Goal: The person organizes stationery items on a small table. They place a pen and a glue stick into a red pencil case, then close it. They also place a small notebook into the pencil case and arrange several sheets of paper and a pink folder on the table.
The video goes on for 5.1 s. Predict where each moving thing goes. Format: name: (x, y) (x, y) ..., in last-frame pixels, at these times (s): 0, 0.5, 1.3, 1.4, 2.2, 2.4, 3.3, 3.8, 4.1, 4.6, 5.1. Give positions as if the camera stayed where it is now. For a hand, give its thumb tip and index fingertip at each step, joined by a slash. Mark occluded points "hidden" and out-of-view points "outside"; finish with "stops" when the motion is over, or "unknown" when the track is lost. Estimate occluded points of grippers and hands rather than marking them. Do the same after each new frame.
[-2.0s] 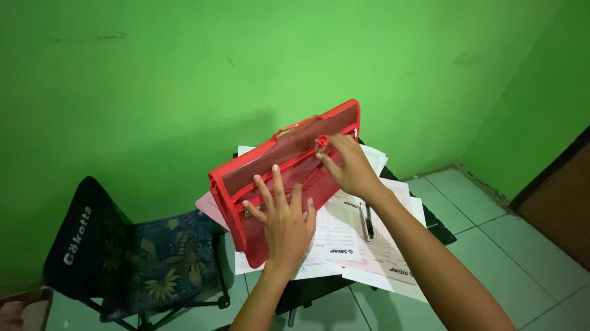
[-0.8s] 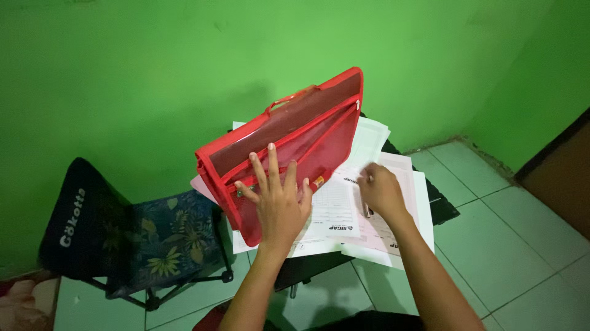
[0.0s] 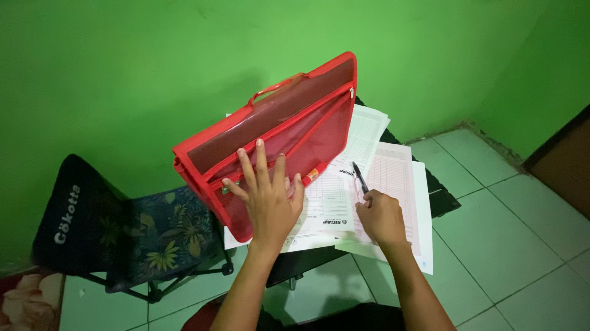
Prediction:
white and pink pen: (356, 187) (358, 182) (373, 182) (374, 182) (383, 184) (384, 146) (322, 143) (322, 162) stops
left hand: (297, 178)/(280, 157) (297, 179)/(280, 159) (301, 183)/(281, 158) (302, 184)/(282, 158) (305, 184)/(284, 158) (305, 187)/(292, 161) (304, 194)/(302, 179) (303, 197)/(300, 179) (303, 195)/(299, 179) (303, 197)/(299, 181) (301, 195)/(297, 184)
right hand: (360, 205)/(365, 200) (366, 199)/(367, 190) (371, 187)/(366, 188) (369, 189)/(364, 188) (367, 192)/(364, 188) (371, 158)/(371, 148) (337, 136)/(332, 121) (348, 149)/(347, 128) (361, 190)/(373, 188) (368, 184)/(357, 187) (363, 184)/(353, 185)

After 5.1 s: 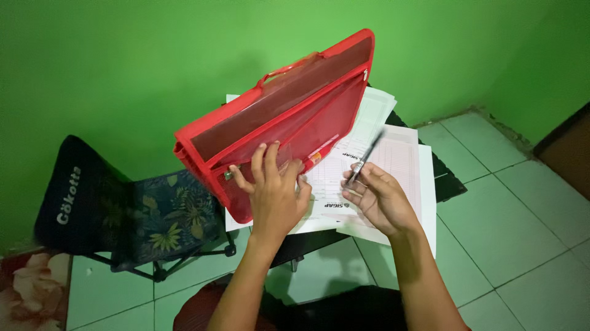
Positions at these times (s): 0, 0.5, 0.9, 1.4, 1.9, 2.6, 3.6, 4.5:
black pen: (365, 158) (366, 149) (353, 143) (345, 150) (369, 167) (374, 128) (299, 143) hidden
left hand: (301, 180)/(297, 169) (301, 181)/(297, 169) (301, 180)/(298, 168) (301, 180)/(298, 171) (300, 182)/(297, 170) (303, 182)/(300, 170) (304, 187)/(300, 172) (267, 169)/(231, 155)
right hand: (366, 169)/(355, 170) (363, 171)/(359, 165) (357, 172)/(356, 162) (357, 175)/(351, 173) (393, 167)/(387, 158) (387, 132)/(382, 118) (323, 137)/(320, 129) (324, 136)/(325, 123)

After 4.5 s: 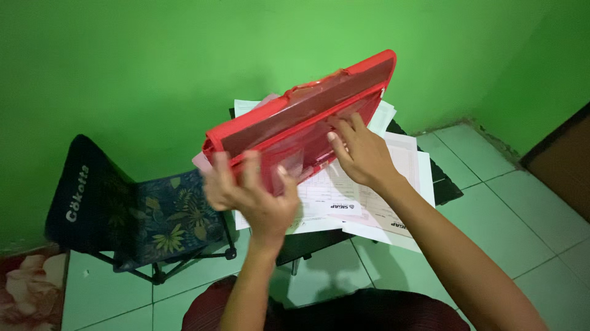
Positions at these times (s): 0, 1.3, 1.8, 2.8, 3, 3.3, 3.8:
red document case: (298, 129) (294, 132) (294, 133) (303, 126) (305, 129) (324, 126) (372, 134)
left hand: (282, 166)/(252, 151) (235, 151)/(220, 138) (235, 151)/(226, 145) (240, 156)/(237, 145) (251, 159)/(239, 143) (273, 159)/(263, 150) (364, 204)/(372, 185)
right hand: (333, 137)/(333, 126) (378, 95)/(381, 95) (362, 108)/(363, 105) (250, 177)/(252, 167) (279, 162)/(279, 159) (363, 115)/(356, 127) (415, 130)/(398, 115)

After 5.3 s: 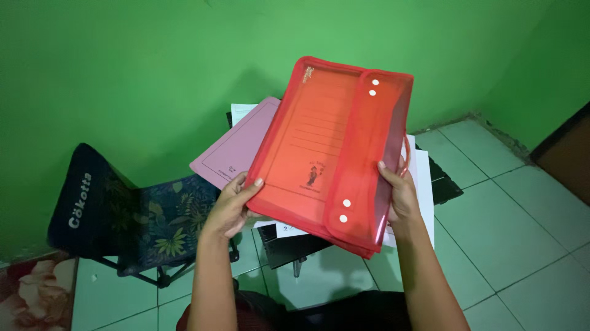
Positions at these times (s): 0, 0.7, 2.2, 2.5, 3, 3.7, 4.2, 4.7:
red document case: (334, 154) (172, 177) (187, 219) stops
pink paper folder: (242, 149) (242, 149) (242, 149) (242, 149) (262, 148) (262, 141) (315, 156) (332, 162)
left hand: (258, 179)/(261, 172) (103, 234)/(102, 222) (169, 238)/(157, 226) (195, 204)/(182, 187) (228, 179)/(229, 180) (236, 163)/(227, 157) (310, 190)/(313, 188) (283, 185)/(286, 177)
right hand: (377, 162)/(378, 143) (207, 200)/(216, 175) (180, 246)/(182, 221) (218, 218)/(225, 185) (366, 187)/(370, 174) (360, 188)/(359, 182) (368, 181)/(360, 182) (373, 185)/(381, 167)

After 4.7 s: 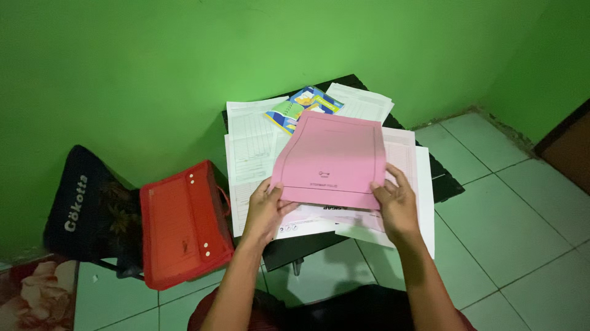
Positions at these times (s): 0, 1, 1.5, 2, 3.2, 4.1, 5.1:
pink paper folder: (332, 161) (361, 149) (344, 161) (351, 162) stops
blue cartoon notebook: (302, 109) (302, 109) (302, 109) (304, 107) (324, 108) (326, 134) (181, 188)
left hand: (281, 184)/(284, 176) (304, 185)/(299, 173) (295, 179)/(276, 170) (286, 120)/(267, 111) (290, 130)/(277, 113) (297, 154)/(300, 150) (170, 212)/(159, 207)
right hand: (375, 183)/(382, 164) (396, 190)/(409, 178) (356, 186)/(363, 170) (344, 189)/(353, 169) (360, 163)/(364, 153) (345, 171)/(356, 151) (285, 193)/(285, 185)

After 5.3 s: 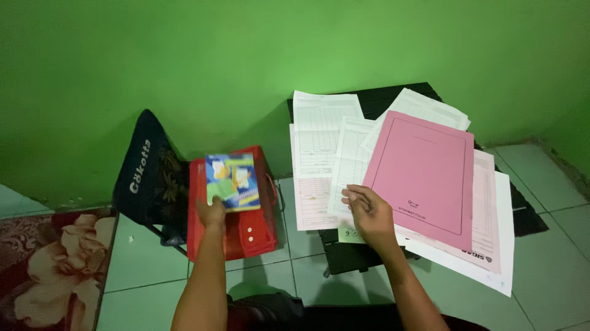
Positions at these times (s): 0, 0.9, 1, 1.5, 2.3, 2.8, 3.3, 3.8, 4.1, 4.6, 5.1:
pink paper folder: (421, 177) (421, 177) (412, 176) (412, 173) (408, 164) (435, 167) (431, 172) (433, 176) (435, 177) (435, 175) (415, 159)
white printed form: (353, 164) (353, 164) (353, 164) (353, 164) (372, 156) (401, 169) (451, 167) stops
white printed form: (422, 108) (422, 108) (422, 108) (422, 108) (422, 108) (389, 117) (411, 113) stops
left hand: (216, 197)/(200, 194) (381, 198)/(368, 171) (387, 200)/(369, 171) (371, 186)/(355, 167) (355, 156)/(353, 139) (366, 155)/(353, 133) (408, 177)/(392, 151) (416, 228)/(411, 188) (407, 213)/(403, 190) (397, 202)/(400, 189) (358, 166)/(357, 179)
right hand: (352, 197)/(348, 189) (436, 202)/(451, 190) (429, 209)/(447, 195) (432, 211)/(451, 189) (455, 198)/(474, 183) (486, 200)/(499, 193) (478, 196)/(473, 193) (468, 188)/(470, 196) (469, 188)/(469, 197) (501, 191)/(471, 196) (468, 202)/(471, 188)

